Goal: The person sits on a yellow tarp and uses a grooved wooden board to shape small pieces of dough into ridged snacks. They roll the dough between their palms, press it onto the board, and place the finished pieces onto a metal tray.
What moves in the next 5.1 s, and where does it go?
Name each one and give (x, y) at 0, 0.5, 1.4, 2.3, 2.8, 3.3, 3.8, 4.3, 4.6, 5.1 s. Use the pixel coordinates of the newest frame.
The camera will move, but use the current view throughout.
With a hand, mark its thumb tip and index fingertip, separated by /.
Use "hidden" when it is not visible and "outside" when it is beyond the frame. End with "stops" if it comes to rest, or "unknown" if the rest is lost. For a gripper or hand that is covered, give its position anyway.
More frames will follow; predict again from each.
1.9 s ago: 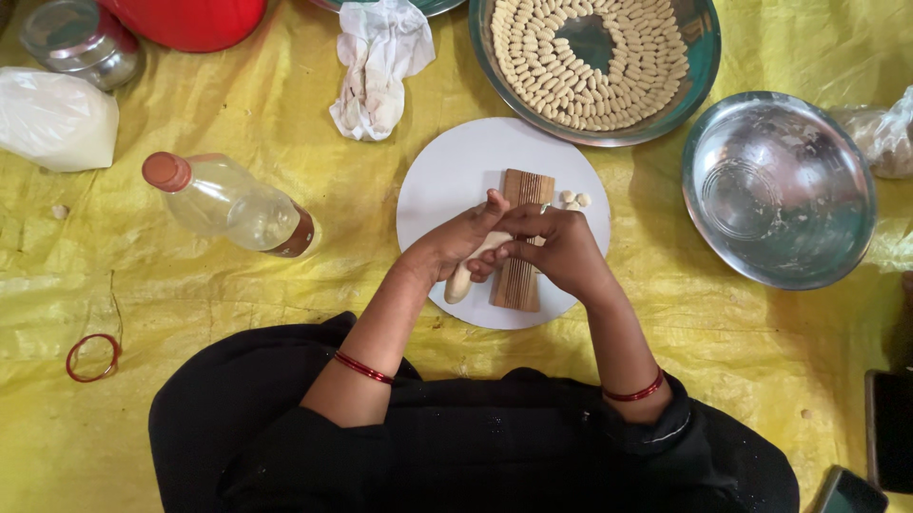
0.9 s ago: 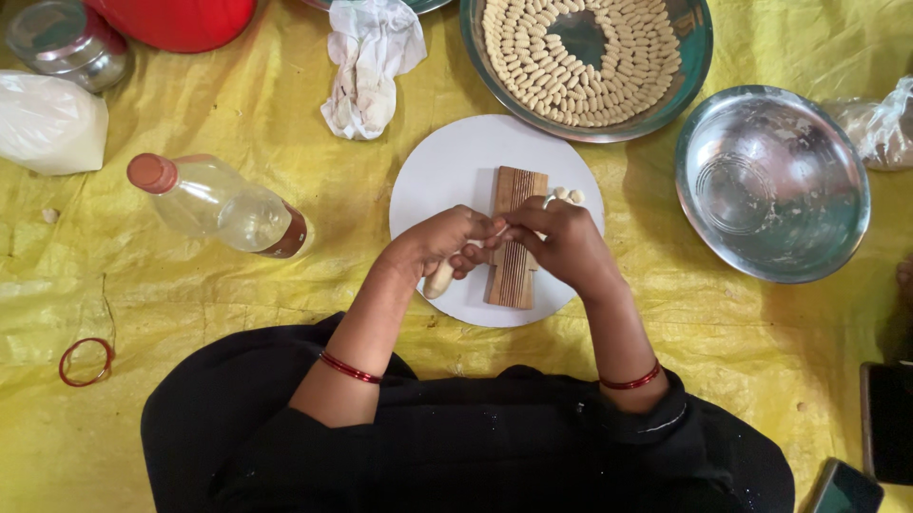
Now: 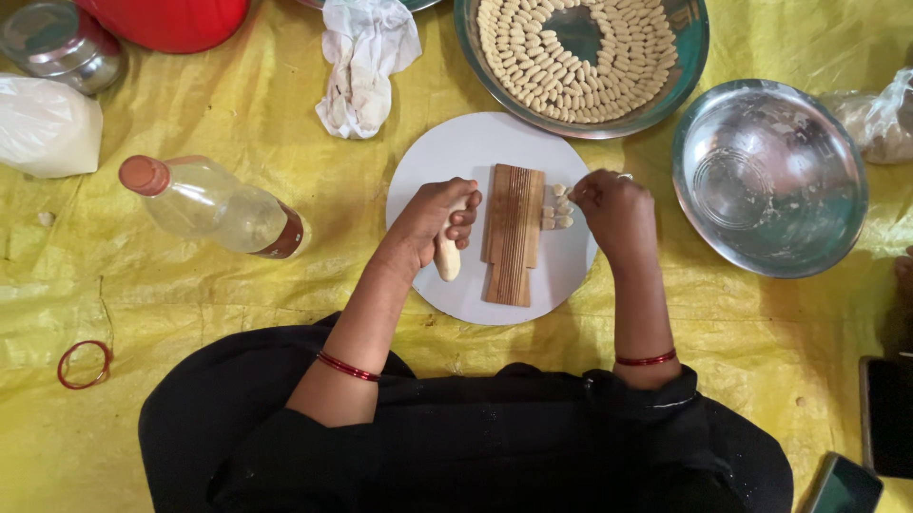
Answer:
dough log: (449, 248) (456, 253) (461, 257) (457, 262) (448, 246) (453, 250) (458, 260) (447, 263) (443, 267) (447, 249)
left hand: (474, 184)/(469, 205) (484, 179)/(512, 193) (506, 206)/(501, 233) (502, 212)/(489, 236) (479, 190)/(479, 213) (484, 182)/(504, 211) (506, 205)/(501, 236) (499, 217)/(496, 241) (504, 230)/(481, 247) (477, 190)/(468, 213)
right hand: (574, 194)/(580, 189) (555, 190)/(548, 179) (506, 208)/(504, 198) (519, 224)/(521, 225) (586, 197)/(593, 192) (540, 204)/(534, 192) (510, 219)/(505, 207) (506, 234)/(495, 212) (503, 235)/(502, 230) (595, 205)/(600, 215)

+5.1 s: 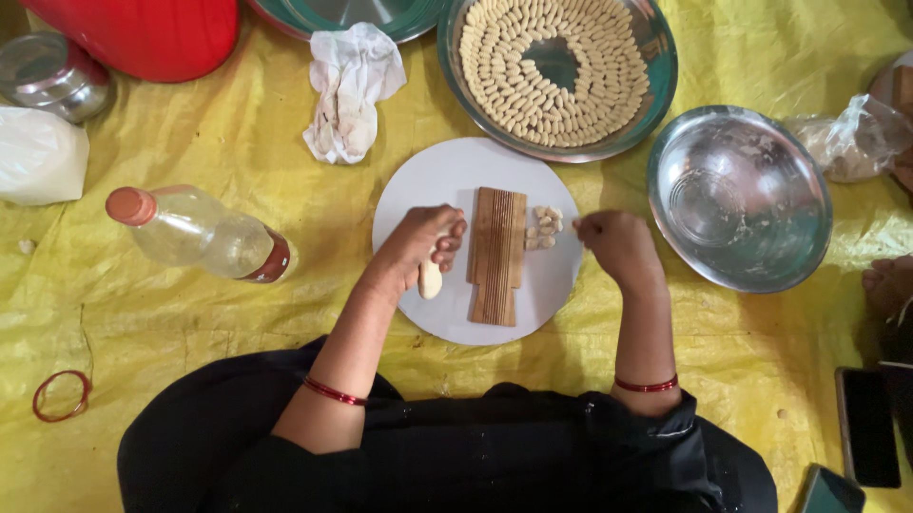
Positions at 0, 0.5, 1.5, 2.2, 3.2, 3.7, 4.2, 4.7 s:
left hand: (459, 211)/(451, 233) (475, 214)/(474, 243) (484, 234)/(491, 255) (490, 252)/(481, 261) (463, 203)/(479, 220) (479, 214)/(480, 246) (485, 229)/(485, 256) (487, 245)/(473, 262)
right hand: (575, 222)/(580, 231) (555, 224)/(556, 217) (493, 233)/(487, 225) (488, 258)/(489, 260) (540, 215)/(539, 212) (485, 244)/(485, 231) (489, 248)/(477, 221) (495, 255)/(493, 254)

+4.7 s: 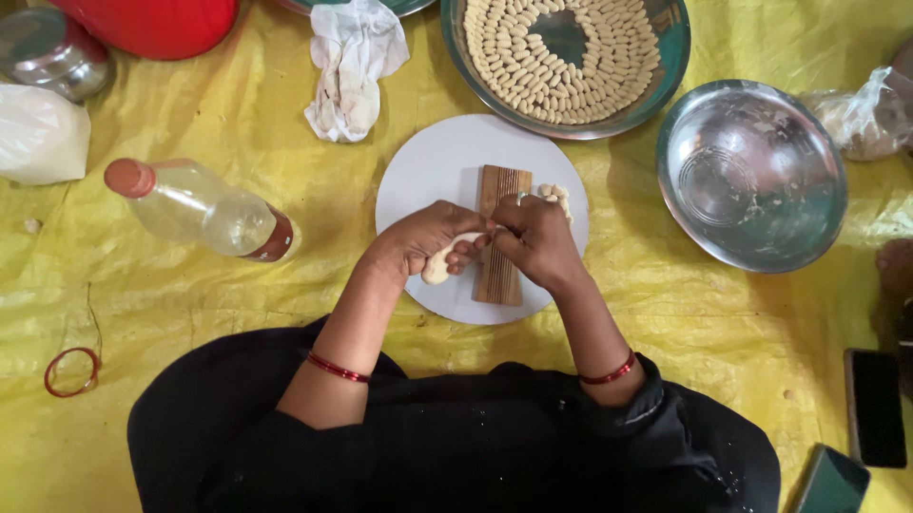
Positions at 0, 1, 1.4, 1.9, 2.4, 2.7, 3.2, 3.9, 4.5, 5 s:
dough log: (444, 259) (418, 237) (408, 229) stops
small dough ball: hidden hidden (535, 321) (560, 348) (577, 366) hidden hidden hidden hidden hidden
left hand: (493, 224)/(480, 242) (449, 205)/(424, 163) (526, 229)/(587, 234) (478, 208)/(533, 204) (419, 192)/(446, 179) (427, 196)/(454, 188) (474, 209)/(538, 213) (457, 279)/(495, 183) (597, 277)/(577, 210) (493, 236)/(587, 244)
right hand: (502, 235)/(499, 234) outside (545, 351)/(575, 343) (540, 392)/(541, 283) (584, 335)/(601, 341) (579, 371)/(591, 352) (496, 323)/(520, 254) (452, 320)/(468, 208) (469, 301)/(498, 208) (496, 314)/(470, 221)

